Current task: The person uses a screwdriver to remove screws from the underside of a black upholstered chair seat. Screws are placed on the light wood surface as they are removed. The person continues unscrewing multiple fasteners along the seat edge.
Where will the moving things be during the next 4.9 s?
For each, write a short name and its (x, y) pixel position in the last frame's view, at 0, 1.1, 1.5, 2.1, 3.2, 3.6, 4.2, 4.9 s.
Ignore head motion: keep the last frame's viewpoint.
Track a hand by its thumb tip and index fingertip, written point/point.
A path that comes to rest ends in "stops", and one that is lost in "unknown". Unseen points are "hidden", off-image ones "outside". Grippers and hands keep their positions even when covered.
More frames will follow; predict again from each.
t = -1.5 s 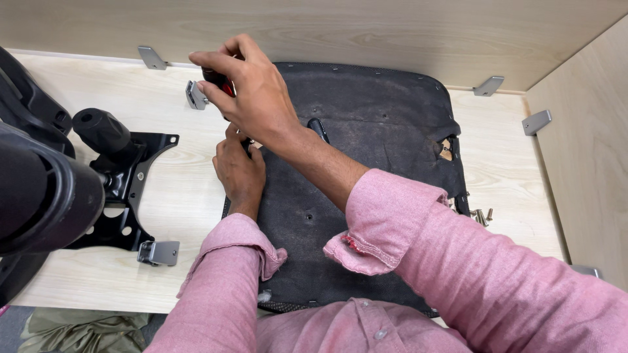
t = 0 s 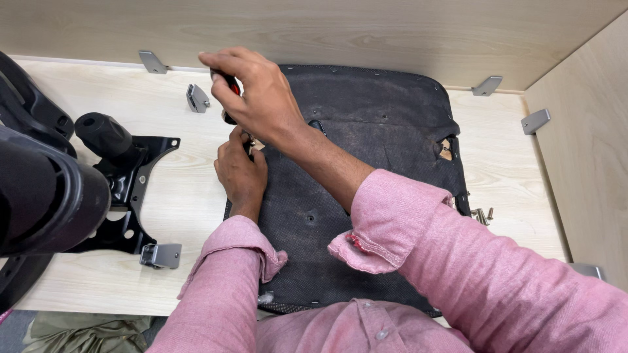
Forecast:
red and black screwdriver: (234, 94) (233, 92) (231, 91) (235, 91) (227, 93) (233, 91) (297, 96) (323, 129)
left hand: (256, 152)/(242, 128) (257, 153)/(245, 131) (257, 153)/(245, 131) (255, 153)/(245, 132) (255, 146)/(249, 137) (255, 142)/(250, 138) stops
right hand: (213, 74)/(200, 53) (218, 73)/(202, 50) (209, 80)/(191, 56) (215, 77)/(206, 50) (202, 91)/(199, 66) (217, 89)/(205, 57) (315, 71)/(321, 57) (356, 113)/(362, 107)

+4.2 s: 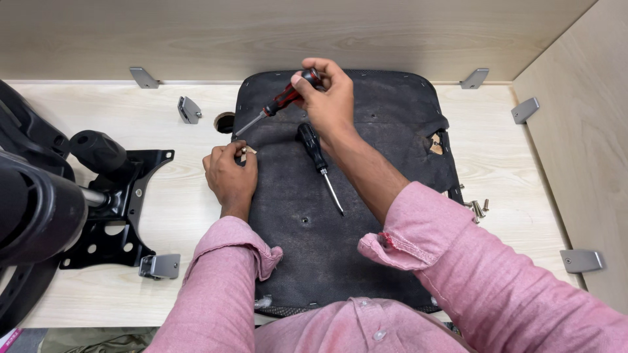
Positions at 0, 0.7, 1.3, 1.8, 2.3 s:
red and black screwdriver: (281, 102) (310, 133) (329, 141) (329, 146) (331, 138)
right hand: (296, 77)/(302, 63) (341, 115)/(347, 109) (364, 132)/(367, 129) (368, 140)/(371, 134) (361, 141)/(364, 136)

